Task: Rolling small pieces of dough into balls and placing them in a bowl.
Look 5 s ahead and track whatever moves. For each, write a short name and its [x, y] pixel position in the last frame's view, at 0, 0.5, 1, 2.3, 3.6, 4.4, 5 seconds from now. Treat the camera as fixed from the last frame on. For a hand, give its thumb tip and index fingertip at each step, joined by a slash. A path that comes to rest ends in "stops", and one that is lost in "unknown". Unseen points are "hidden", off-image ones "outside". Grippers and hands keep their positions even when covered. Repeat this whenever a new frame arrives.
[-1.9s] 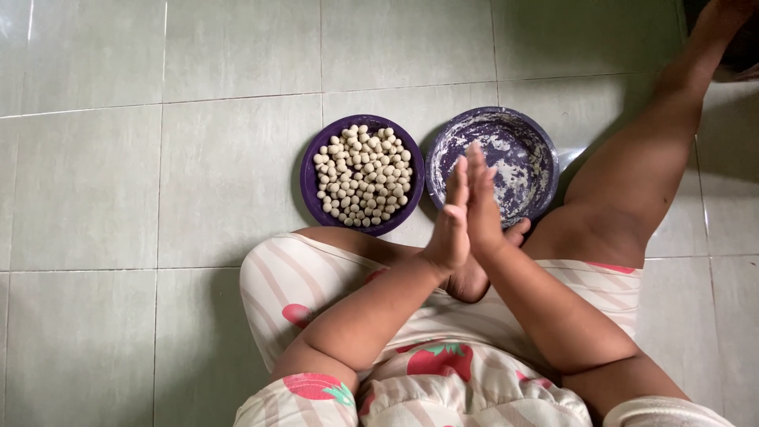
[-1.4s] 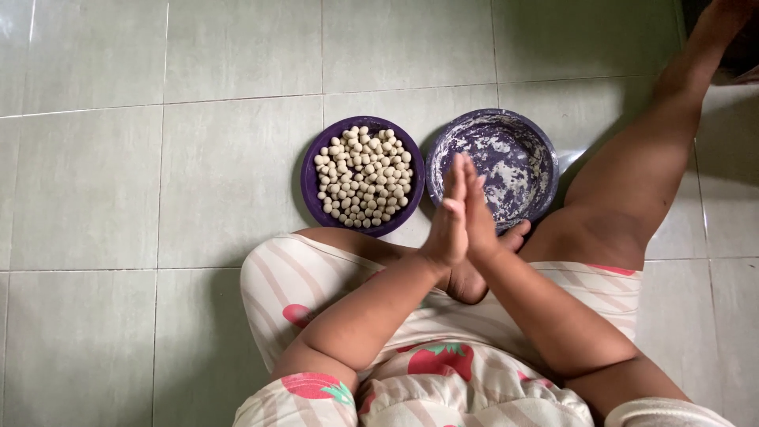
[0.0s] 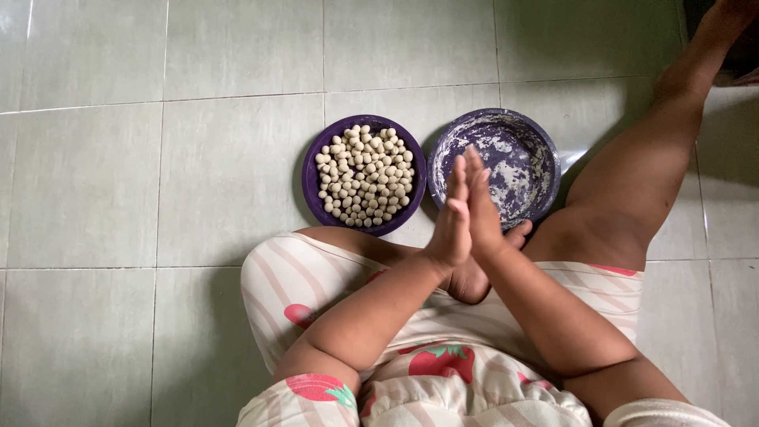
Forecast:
left hand: [452, 199]/[459, 155] [426, 175]/[427, 143] [435, 212]/[439, 175] [375, 172]/[378, 176] [461, 200]/[460, 186] [417, 142]/[457, 123] [421, 156]/[436, 118]
right hand: [500, 180]/[483, 151] [476, 187]/[460, 158] [478, 214]/[447, 180] [454, 158]/[457, 151] [499, 165]/[500, 164] [462, 157]/[458, 164] [521, 147]/[490, 116]

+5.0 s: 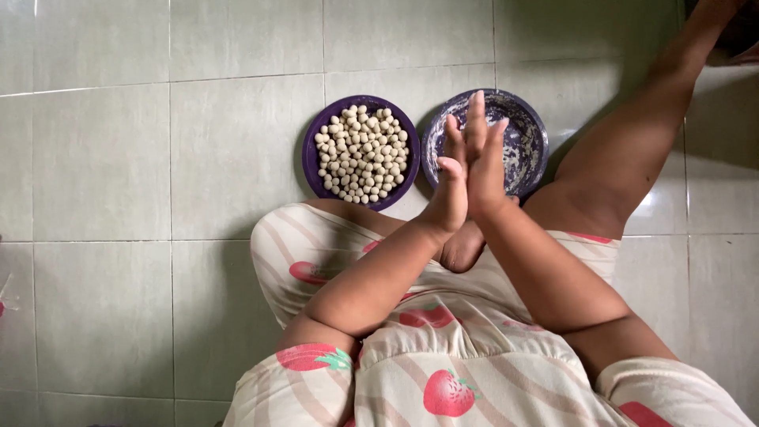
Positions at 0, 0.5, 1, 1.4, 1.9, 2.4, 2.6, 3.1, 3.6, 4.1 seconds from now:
left hand: [410, 141]/[426, 104] [416, 154]/[436, 110] [432, 144]/[437, 101] [431, 142]/[439, 99] [420, 140]/[431, 96] [407, 132]/[422, 87] [424, 153]/[439, 106] [440, 159]/[445, 118] [419, 160]/[443, 110] [410, 144]/[433, 103]
right hand: [500, 133]/[475, 102] [501, 119]/[479, 83] [496, 138]/[474, 108] [494, 123]/[473, 90] [457, 154]/[463, 116] [471, 143]/[448, 113] [516, 116]/[484, 84] [495, 128]/[476, 98] [470, 152]/[443, 122] [502, 125]/[475, 96]

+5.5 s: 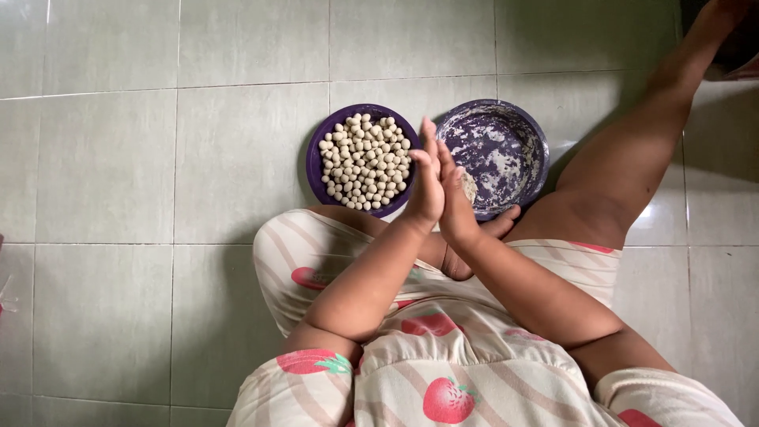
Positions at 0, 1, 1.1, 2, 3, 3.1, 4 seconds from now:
lump of pale dough: [468, 186] [468, 186] [468, 186] [468, 186] [450, 177] [449, 179] [466, 184]
left hand: [413, 159]/[424, 125] [418, 165]/[426, 135] [433, 174]/[442, 142] [374, 181]/[387, 177] [455, 221]/[451, 201] [451, 222]/[447, 207] [461, 218]/[454, 191]
right hand: [453, 149]/[434, 121] [461, 180]/[443, 155] [471, 171]/[450, 149] [448, 153]/[421, 160] [456, 178]/[449, 168] [455, 178]/[452, 171] [488, 179]/[487, 177]

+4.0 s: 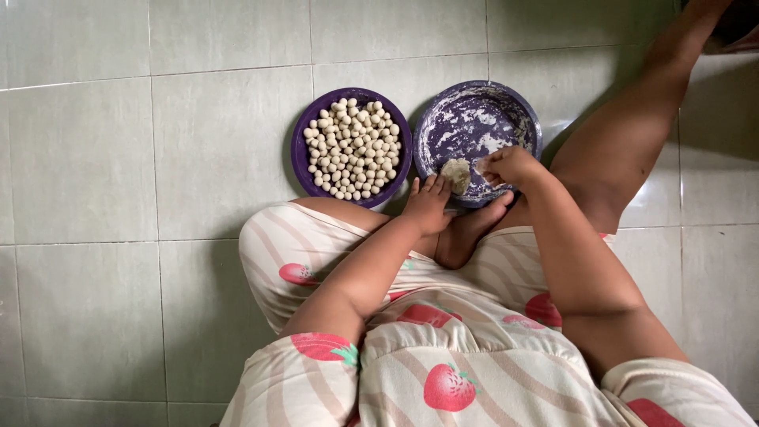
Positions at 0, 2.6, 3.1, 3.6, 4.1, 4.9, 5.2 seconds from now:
left hand: [456, 209]/[448, 181] [436, 167]/[446, 130] [399, 171]/[426, 128] [393, 166]/[420, 117] [414, 164]/[429, 128] [430, 181]/[441, 133] [405, 171]/[416, 135]
right hand: [483, 167]/[482, 165] [505, 144]/[479, 110] [495, 155]/[463, 116] [499, 155]/[466, 116] [467, 168]/[448, 138] [492, 160]/[466, 127] [469, 174]/[444, 139]

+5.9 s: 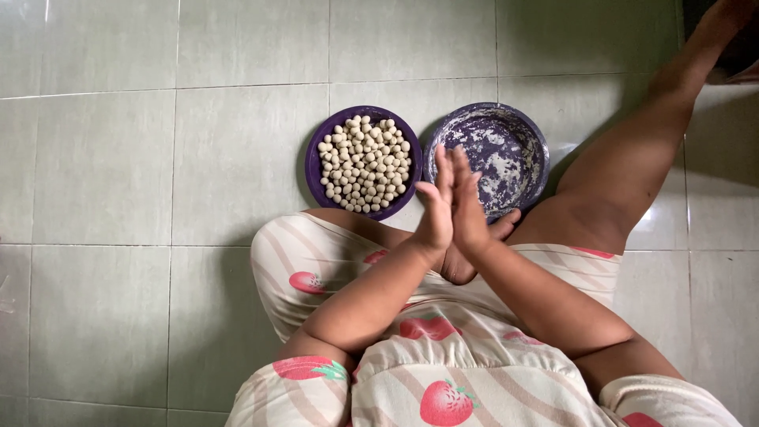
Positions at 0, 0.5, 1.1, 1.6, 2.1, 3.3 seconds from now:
small dough ball: hidden [432, 208] [352, 83] stops
left hand: [407, 180]/[409, 155] [394, 188]/[392, 173] [392, 176]/[387, 174] [467, 204]/[461, 178] [458, 209]/[459, 178] [459, 217]/[464, 192]
right hand: [480, 172]/[461, 148] [468, 166]/[430, 171] [425, 146]/[424, 148] [472, 193]/[481, 176] [465, 187]/[471, 168] [487, 187]/[480, 173]

